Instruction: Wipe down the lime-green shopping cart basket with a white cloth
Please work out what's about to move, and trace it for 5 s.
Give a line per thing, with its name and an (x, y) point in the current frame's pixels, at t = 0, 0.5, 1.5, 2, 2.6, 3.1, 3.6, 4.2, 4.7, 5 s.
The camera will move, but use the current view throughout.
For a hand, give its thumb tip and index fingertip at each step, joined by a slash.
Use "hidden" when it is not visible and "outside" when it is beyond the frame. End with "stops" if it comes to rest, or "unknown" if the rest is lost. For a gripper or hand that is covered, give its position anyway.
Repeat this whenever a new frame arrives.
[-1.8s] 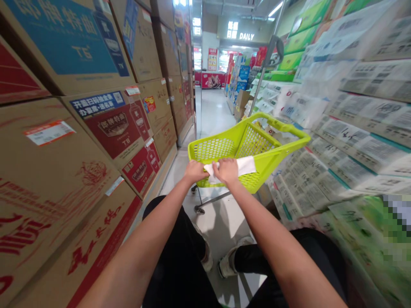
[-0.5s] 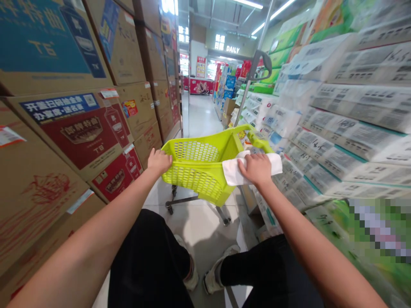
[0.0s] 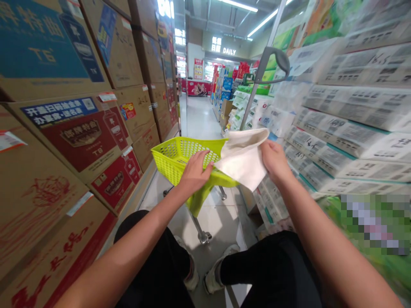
lime-green shopping cart: (196, 163) (194, 162) (199, 169) (199, 169) (205, 161) (207, 164) (215, 165) (210, 165) stops
white cloth: (244, 157) (261, 157) (234, 160) (238, 105) (233, 171) (231, 160) (226, 164) (231, 160) (228, 161) (231, 165)
left hand: (212, 163)/(211, 153) (216, 190)/(214, 175) (235, 121)/(226, 122) (232, 101)/(228, 96) (221, 171)/(207, 151) (199, 171)/(187, 165) (192, 164)/(187, 163) (193, 165)/(189, 161) (195, 165)/(189, 161) (198, 168)/(191, 165)
right hand: (256, 138)/(248, 143) (264, 132)/(249, 137) (230, 144)/(229, 141) (264, 84)/(259, 103) (217, 161)/(215, 154) (226, 148)/(230, 152) (203, 151)/(208, 153) (222, 150)/(221, 151) (216, 148)/(219, 151) (217, 151)/(223, 153)

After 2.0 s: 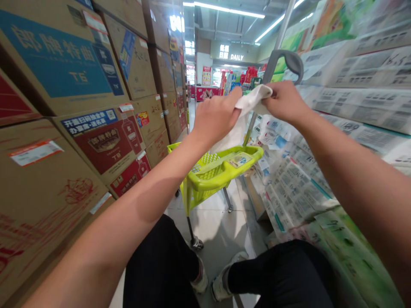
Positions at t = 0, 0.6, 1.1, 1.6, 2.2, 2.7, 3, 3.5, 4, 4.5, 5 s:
lime-green shopping cart: (209, 171) (211, 167) (214, 169) (221, 170) (217, 171) (216, 171) (216, 174) (220, 175) (218, 174) (219, 175) (222, 174)
white cloth: (243, 113) (240, 176) (238, 165) (233, 169) (238, 165) (235, 166) (238, 170) (239, 170) (239, 174) (240, 168) (233, 173)
left hand: (237, 111)/(233, 105) (227, 176)/(214, 157) (207, 175)/(195, 170) (200, 169)/(195, 167) (201, 169)/(197, 166) (202, 169)/(197, 166) (205, 173)/(199, 169) (216, 173)/(202, 171) (213, 170)/(203, 170) (210, 163)/(204, 168) (201, 157)/(205, 148)
right hand: (268, 93)/(264, 110) (224, 166)/(222, 160) (233, 154)/(237, 157) (210, 156)/(215, 158) (228, 155)/(228, 156) (223, 154)/(226, 156) (224, 157)/(230, 158) (224, 156)/(230, 160) (219, 156)/(226, 160) (225, 161)/(224, 160) (210, 171)/(208, 164)

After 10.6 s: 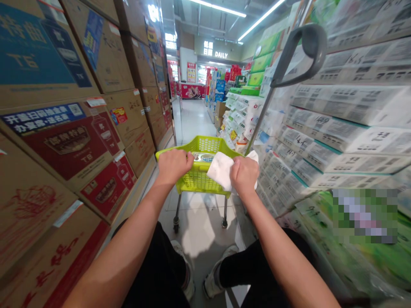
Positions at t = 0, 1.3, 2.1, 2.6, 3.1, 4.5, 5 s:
lime-green shopping cart: (203, 166) (205, 173) (216, 171) (210, 169) (212, 168) (210, 168) (208, 168)
white cloth: (228, 170) (237, 173) (215, 184) (242, 183) (199, 181) (241, 185) (205, 183)
left hand: (189, 153)/(182, 159) (200, 183)/(191, 176) (194, 175)/(184, 172) (179, 164)/(168, 161) (184, 163)/(175, 160) (181, 155)/(168, 159) (172, 157)/(159, 161)
right hand: (235, 162)/(232, 165) (217, 164)/(211, 167) (207, 172)/(203, 174) (235, 175)/(242, 177) (196, 165)/(200, 169) (242, 171)/(243, 178) (209, 167)/(206, 167)

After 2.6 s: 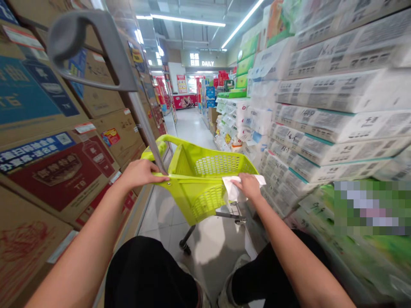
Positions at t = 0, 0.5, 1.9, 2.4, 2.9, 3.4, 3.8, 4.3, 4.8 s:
lime-green shopping cart: (204, 178) (206, 176) (204, 177) (201, 178) (193, 177) (191, 176) (196, 174) (198, 178) (198, 177)
white cloth: (240, 187) (194, 192) (240, 190) (200, 194) (206, 190) (215, 183) (210, 190) (212, 193) (221, 188)
left hand: (170, 178)/(159, 177) (175, 177)/(166, 174) (171, 169)/(160, 175) (162, 172)/(150, 178) (156, 173)/(146, 179) (159, 173)/(148, 179) (161, 173)/(150, 178) (157, 174)/(146, 180) (165, 174)/(153, 180)
right hand: (232, 180)/(239, 180) (189, 176)/(194, 179) (238, 175)/(240, 181) (202, 176)/(200, 177) (228, 171)/(231, 170) (231, 158)/(233, 160) (199, 179)/(205, 182) (199, 181)/(206, 186) (195, 176)/(199, 181)

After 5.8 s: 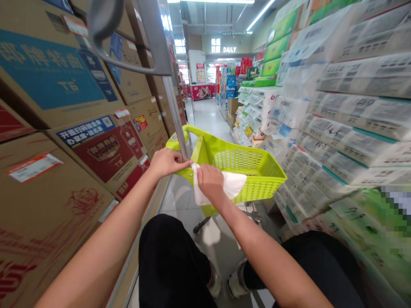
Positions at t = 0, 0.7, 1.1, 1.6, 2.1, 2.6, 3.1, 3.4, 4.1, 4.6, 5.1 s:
white cloth: (218, 185) (230, 184) (256, 188) (231, 184) (260, 187) (241, 189) (260, 191) (232, 184) (258, 188) (248, 185) (253, 189)
right hand: (196, 170)/(198, 173) (208, 174)/(213, 171) (251, 181)/(257, 183) (211, 176)/(219, 172) (253, 181)/(257, 180) (225, 179)/(232, 180) (246, 182)/(251, 184) (214, 175)/(221, 177) (237, 179)/(243, 180) (232, 177)/(240, 179) (232, 180)/(235, 179)

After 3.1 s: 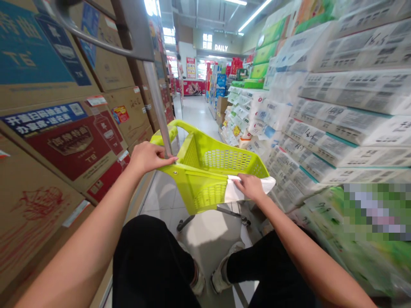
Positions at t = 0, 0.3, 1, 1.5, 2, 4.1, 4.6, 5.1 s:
white cloth: (245, 188) (219, 182) (244, 186) (235, 182) (239, 187) (218, 203) (225, 205) (221, 206)
left hand: (176, 158)/(159, 162) (181, 157)/(164, 161) (178, 157)/(163, 160) (175, 157)/(159, 159) (178, 158)/(161, 162) (199, 181)/(194, 168) (197, 179)/(195, 168) (194, 181)/(193, 168)
right hand: (233, 180)/(238, 181) (202, 172)/(208, 175) (225, 177)/(230, 178) (219, 175)/(227, 177) (220, 178)/(222, 177) (206, 207)/(215, 205) (204, 206)/(213, 202) (210, 209)/(219, 206)

